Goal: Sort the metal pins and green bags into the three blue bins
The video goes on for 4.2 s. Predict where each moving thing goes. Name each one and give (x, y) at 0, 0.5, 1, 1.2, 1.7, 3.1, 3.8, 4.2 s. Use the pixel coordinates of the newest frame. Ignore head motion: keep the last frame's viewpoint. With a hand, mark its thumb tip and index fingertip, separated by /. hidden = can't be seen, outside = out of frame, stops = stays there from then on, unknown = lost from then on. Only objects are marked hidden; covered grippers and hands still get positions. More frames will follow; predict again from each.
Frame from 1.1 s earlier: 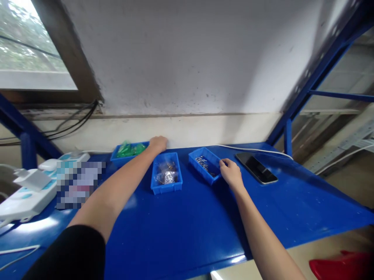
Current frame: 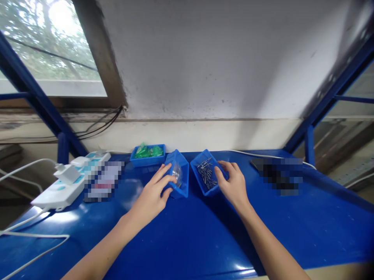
blue plastic bin: (178, 173) (175, 172) (176, 175) (176, 176) (171, 182) (190, 151) (189, 155) (187, 152)
blue plastic bin: (207, 172) (202, 171) (208, 174) (209, 176) (206, 180) (222, 157) (222, 154) (215, 151)
bunch of metal pins: (206, 173) (197, 173) (200, 180) (200, 182) (192, 195) (205, 185) stops
left hand: (169, 186)/(176, 184) (182, 194)/(183, 175) (174, 199)/(176, 178) (165, 204)/(171, 176) (154, 205)/(161, 179) (186, 146)/(176, 140) (180, 164)/(178, 160) (176, 158)/(176, 156)
right hand: (217, 167)/(217, 163) (201, 176)/(203, 167) (208, 194)/(227, 174) (212, 197)/(227, 176) (209, 202)/(224, 179) (234, 158)/(242, 154) (240, 151)/(238, 152) (223, 157)/(231, 150)

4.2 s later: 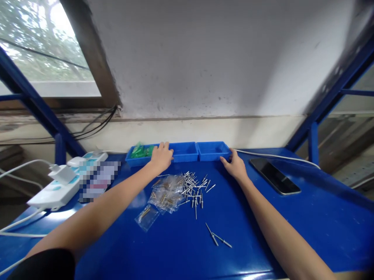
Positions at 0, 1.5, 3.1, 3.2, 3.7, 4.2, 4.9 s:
blue plastic bin: (142, 155) (137, 157) (133, 161) (136, 158) (143, 152) (142, 151) (147, 154)
pile of green bags: (142, 151) (136, 153) (171, 187) stops
left hand: (172, 157)/(171, 156) (119, 158)/(120, 161) (110, 160)/(112, 166) unknown
right hand: (220, 157)/(229, 150) (219, 156)/(227, 148) (169, 208)/(163, 182) (172, 210)/(163, 182) (168, 215)/(164, 180) unknown

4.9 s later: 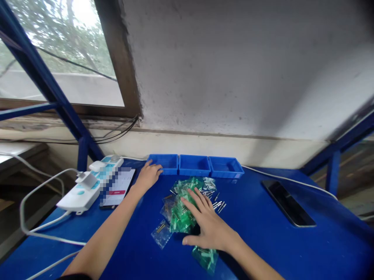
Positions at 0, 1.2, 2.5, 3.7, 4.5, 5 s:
metal pin: (237, 271) (237, 271) (237, 271) (237, 271) (237, 271) (234, 263)
left hand: (163, 170)/(164, 171) (179, 171)/(181, 162) (180, 173)/(182, 163) (173, 194)/(174, 186) (176, 198)/(178, 192) (176, 197)/(177, 191)
right hand: (185, 244)/(182, 198) (207, 176)/(209, 164) (209, 174)/(209, 165) (204, 192)/(203, 183) (212, 200)/(208, 190) (239, 263)/(237, 264)

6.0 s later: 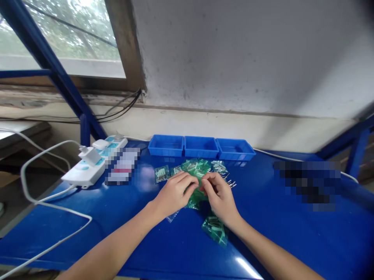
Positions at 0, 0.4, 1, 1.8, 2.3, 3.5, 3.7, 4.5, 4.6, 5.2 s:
metal pin: (199, 181) (229, 166) hidden hidden hidden hidden hidden hidden hidden hidden
small green bag: (162, 173) (173, 174) (193, 174) (158, 127) hidden hidden hidden hidden hidden hidden
small green bag: hidden hidden hidden (178, 170) (176, 169) (147, 115) (164, 147) stops
small clear bag of pins: hidden hidden hidden hidden hidden (177, 177) (175, 176) (205, 183) (206, 183) (198, 131)
left hand: (196, 184)/(198, 187) (180, 170)/(183, 168) (182, 180)/(190, 186) (159, 137)/(161, 132) (176, 173)/(173, 165) (153, 128)/(153, 120) (175, 163)/(174, 167) (196, 183)/(205, 187) (200, 190)/(210, 193) (191, 141)/(193, 137)
right hand: (203, 179)/(203, 182) (230, 166)/(226, 165) (203, 180)/(199, 189) (208, 186)/(201, 179) (211, 179)/(206, 177) (219, 179)/(216, 165) (215, 179)/(213, 162) (208, 180)/(201, 189) (209, 180)/(205, 183) (212, 188)/(207, 184)

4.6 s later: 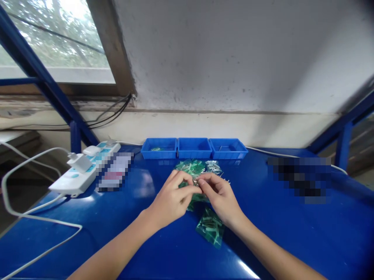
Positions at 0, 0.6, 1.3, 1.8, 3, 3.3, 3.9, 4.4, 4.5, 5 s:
small clear bag of pins: (196, 183) (187, 132) (194, 149) stops
small green bag: hidden hidden (187, 184) (197, 184) (195, 175) (199, 173) (161, 129) (155, 147) stops
small green bag: hidden hidden hidden hidden hidden hidden (181, 169) (181, 165) (180, 166) (198, 179)
left hand: (192, 190)/(202, 193) (182, 143)/(184, 138) (185, 180)/(182, 183) (191, 186)/(194, 185) (189, 170)/(192, 182) (187, 177)/(197, 172) (159, 136)/(160, 133) (178, 168)/(177, 166) (174, 167)/(178, 166) (190, 179)/(196, 184)
right hand: (200, 180)/(196, 183) (204, 188)/(198, 184) (196, 188)/(193, 182) (201, 177)/(199, 183) (204, 179)/(197, 177) (203, 173)/(196, 180) (208, 180)/(200, 172) (202, 179)/(198, 178) (200, 179)/(196, 179) (205, 175)/(206, 176)

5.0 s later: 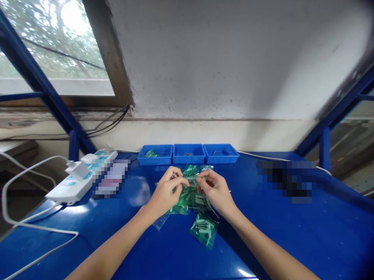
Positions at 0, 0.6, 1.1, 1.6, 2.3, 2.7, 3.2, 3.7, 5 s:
small green bag: (191, 183) (158, 142) hidden hidden hidden hidden hidden hidden hidden
small green bag: (161, 186) (161, 186) (159, 180) (182, 185) hidden hidden hidden hidden hidden
small clear bag of pins: hidden hidden (178, 183) (178, 183) (178, 183) (179, 185) (185, 182) (195, 140) (189, 153)
left hand: (183, 182)/(189, 187) (161, 148)/(157, 139) (163, 179)/(160, 174) (177, 191)/(186, 192) (174, 170)/(170, 166) (174, 176)/(174, 178) (185, 176)/(189, 182) (188, 154)/(191, 149) (177, 183)/(174, 182)
right hand: (197, 178)/(198, 179) (198, 183)/(192, 181) (191, 188)/(187, 186) (188, 186)/(194, 189) (196, 183)/(194, 179) (191, 185)/(189, 186) (197, 188)/(188, 186) (197, 186)/(191, 182) (258, 142)/(251, 128)

